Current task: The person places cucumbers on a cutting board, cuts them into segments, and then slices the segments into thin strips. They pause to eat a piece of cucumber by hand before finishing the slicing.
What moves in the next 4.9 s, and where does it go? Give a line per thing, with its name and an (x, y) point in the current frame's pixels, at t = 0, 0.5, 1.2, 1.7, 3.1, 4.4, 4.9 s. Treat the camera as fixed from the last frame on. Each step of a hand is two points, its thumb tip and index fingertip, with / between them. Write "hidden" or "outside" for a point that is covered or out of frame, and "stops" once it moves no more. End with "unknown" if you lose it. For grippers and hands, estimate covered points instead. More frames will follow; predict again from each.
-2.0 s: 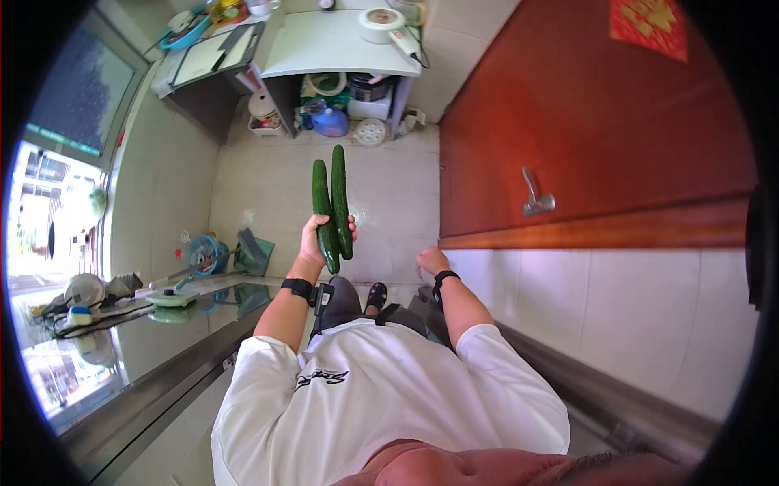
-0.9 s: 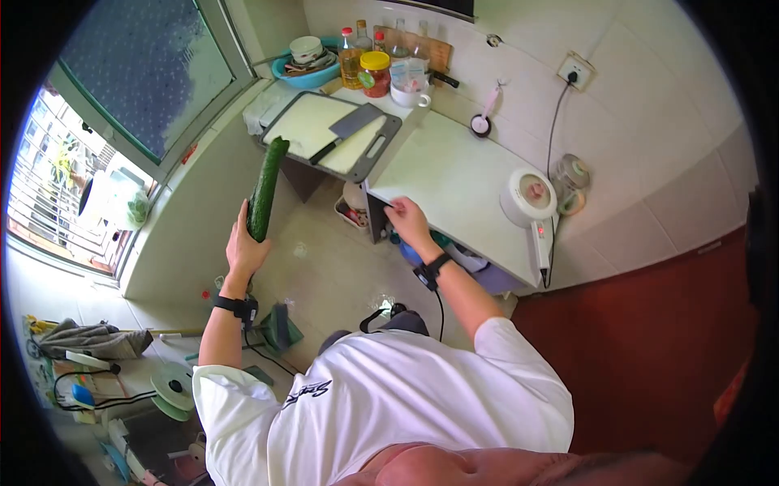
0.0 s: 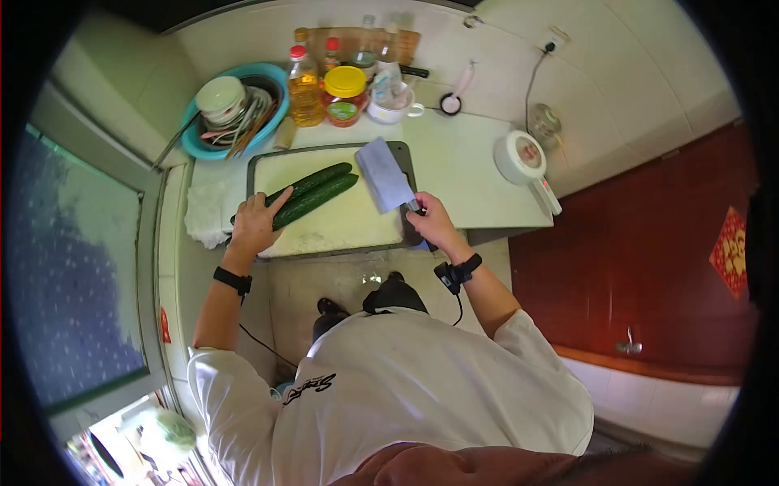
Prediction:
steel cleaver: (386, 176) (393, 177) (388, 192) (379, 178) (370, 175) (380, 163) (407, 166)
left hand: (280, 231)/(289, 188) (352, 203)/(360, 179) (363, 198)/(371, 182) (360, 202)/(369, 187) (347, 185)/(352, 175) (348, 184)/(350, 173) (366, 179)/(364, 176)
right hand: (408, 214)/(410, 199) (415, 214)/(415, 193) (403, 240)/(407, 215) (392, 224)/(395, 208) (386, 214)/(388, 203) (394, 203)/(396, 197) (425, 204)/(420, 195)

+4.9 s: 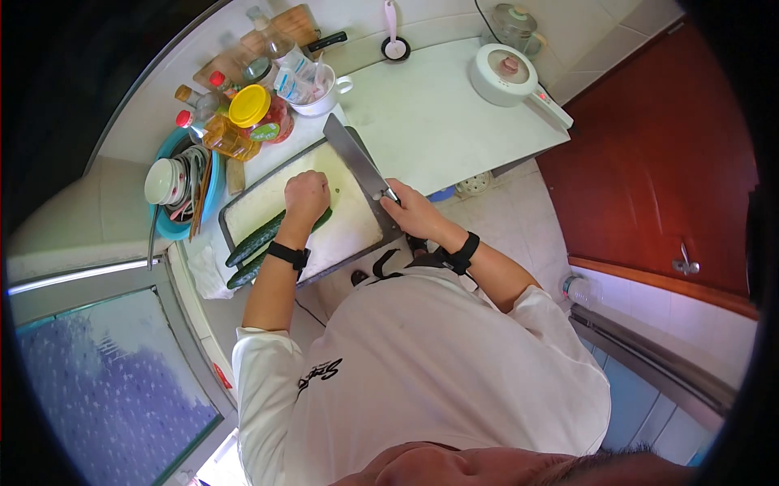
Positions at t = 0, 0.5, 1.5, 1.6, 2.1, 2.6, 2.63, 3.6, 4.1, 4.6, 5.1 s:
steel cleaver: (355, 157) (361, 146) (335, 205) (333, 221) (336, 217) (344, 155) (348, 153) (343, 176) (328, 190) (329, 209) (327, 199)
left hand: (323, 187)/(321, 184) (333, 187)/(332, 182) (345, 429)/(337, 429) (356, 430)/(346, 429) (292, 370)/(277, 367) (279, 255)/(277, 206) (281, 253)/(278, 205) (281, 256)/(258, 258) (313, 225)/(298, 204) (310, 223)/(297, 207) (313, 229)/(299, 211)
right hand: (383, 199)/(377, 187) (394, 186)/(390, 179) (383, 231)/(387, 232) (381, 242)/(385, 242) (383, 244)/(379, 239) (396, 197)/(385, 179) (397, 196)/(386, 178) (380, 221)/(376, 199) (372, 231)/(366, 207) (378, 243)/(375, 227) (364, 232)/(367, 220)

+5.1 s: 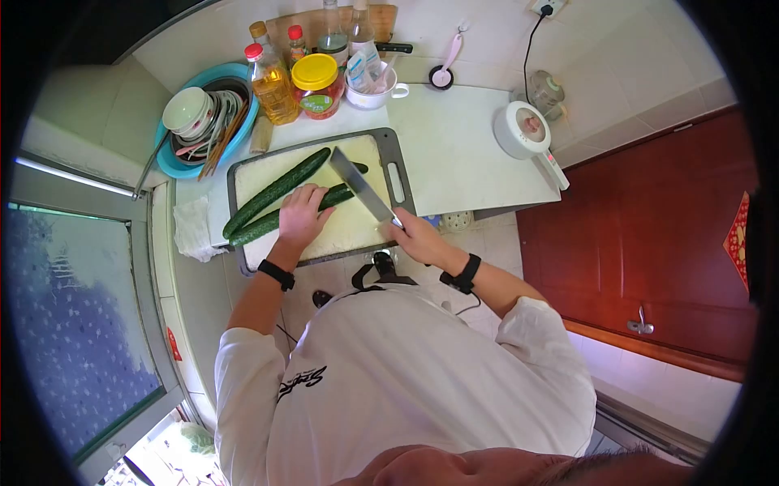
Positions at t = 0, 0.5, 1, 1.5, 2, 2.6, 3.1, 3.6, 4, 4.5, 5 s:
green cucumber: (292, 215) (290, 234) (290, 234) (290, 234) (297, 228) (301, 228) (300, 224) (297, 226) (310, 220) (319, 216) (320, 218)
steel cleaver: (362, 185) (416, 179) (399, 170) (397, 173) (359, 195) (354, 207) (339, 198) (301, 207) (356, 154) (351, 189) (359, 200)
tapered cucumber end piece: (359, 168) (367, 158) (200, 210) (211, 211) stops
left hand: (332, 211)/(326, 189) (366, 167)/(363, 153) (199, 214)/(190, 211) (201, 214)/(189, 205) (324, 228)/(326, 211) (323, 230)/(316, 218) (273, 248)/(258, 229) (266, 253)/(250, 239) (316, 235)/(304, 215) (323, 231)/(313, 211) (331, 219)/(324, 203)
right hand: (389, 226)/(392, 217) (421, 234)/(420, 221) (409, 226)/(407, 222) (406, 232)/(404, 220) (406, 232)/(400, 212) (417, 207)/(408, 198) (402, 202)/(389, 187) (363, 209)/(350, 194) (399, 194)/(391, 180) (400, 221)/(389, 195) (406, 238)/(398, 212)

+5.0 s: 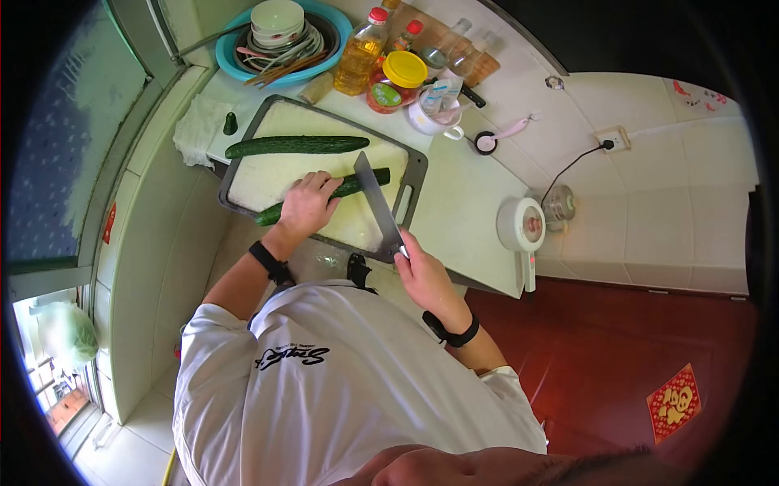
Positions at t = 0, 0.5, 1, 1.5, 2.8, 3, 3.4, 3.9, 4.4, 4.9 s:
green cucumber: (324, 193) (324, 195) (324, 195) hidden (325, 194) (311, 203) (348, 203) (346, 198) (348, 198) (337, 200)
steel cleaver: (376, 199) (378, 201) (380, 199) (381, 202) (364, 182) (362, 181) (422, 177) (386, 193) (382, 206) (364, 183)
right hand: (397, 257)/(402, 231) (399, 258)/(405, 233) (404, 258)/(407, 234) (405, 261)/(407, 237) (377, 234)/(384, 224) (379, 232)/(386, 221) (426, 237)/(430, 217) (405, 250)/(408, 226) (400, 259)/(404, 237) (378, 235)/(381, 216)

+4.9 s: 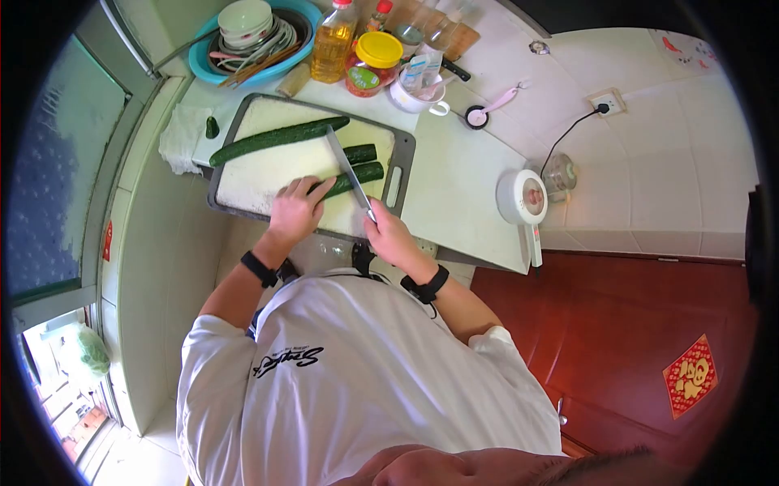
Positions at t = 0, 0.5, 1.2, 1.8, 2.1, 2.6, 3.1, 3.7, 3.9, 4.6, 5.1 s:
green cucumber: (324, 190) (348, 197) (343, 198) (300, 168) (294, 166) (262, 159) (263, 158) (284, 177) (285, 179) (263, 160) (263, 155)
steel cleaver: (348, 169) (397, 165) (365, 190) (360, 150) (348, 162) (323, 188) (408, 160) (321, 174) (320, 177) (331, 167) (414, 166)
small round cucumber slice: hidden hidden hidden hidden hidden hidden hidden hidden hidden (298, 158) (341, 248)
left hand: (321, 204)/(329, 184) (352, 206)/(358, 190) (340, 208)/(343, 193) (306, 177)/(305, 160) (284, 179)/(283, 161) (251, 171)/(251, 154) (264, 170)/(267, 146) (288, 181)/(285, 168) (288, 182)/(284, 168) (273, 167)/(278, 143) (320, 239)/(320, 222)
right hand: (367, 221)/(370, 201) (412, 231)/(413, 207) (388, 244)/(387, 224) (375, 210)/(375, 188) (366, 221)/(365, 201) (342, 242)/(347, 218) (405, 223)/(408, 202) (361, 221)/(356, 200) (354, 228)/(352, 206) (351, 228)/(355, 212) (410, 223)/(411, 209)

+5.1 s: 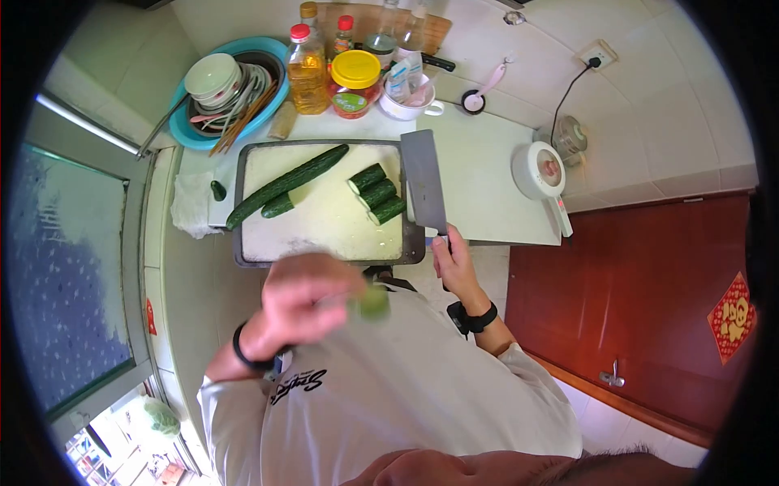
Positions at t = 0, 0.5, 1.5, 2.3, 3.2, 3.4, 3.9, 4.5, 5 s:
steel cleaver: (424, 180) (443, 178) (456, 191) (462, 190) (385, 199) (373, 209) (371, 215) (358, 202) (361, 204)
cucumber segment: (366, 179) (366, 179) (272, 154) (267, 162) stops
cucumber segment: (377, 194) (377, 194) (377, 194) (320, 201) (301, 209) stops
cucumber segment: (387, 210) (387, 210) (387, 210) (387, 210) (353, 203) (352, 204) (352, 205) (350, 207) (345, 211)
left hand: (351, 297)/(346, 283) (393, 318)/(394, 311) (274, 165)/(269, 147) (328, 206)/(325, 183) (352, 206)/(335, 195) (353, 206)/(334, 194) (353, 207)/(336, 195) (353, 208)/(336, 195) (346, 209)/(331, 199)
right hand: (434, 238)/(432, 223) (449, 233)/(447, 219) (458, 244)/(455, 234) (461, 244)/(460, 230) (416, 249)/(414, 235) (406, 257)/(408, 245) (402, 266)/(406, 254) (382, 252)/(388, 241) (389, 252)/(391, 241)

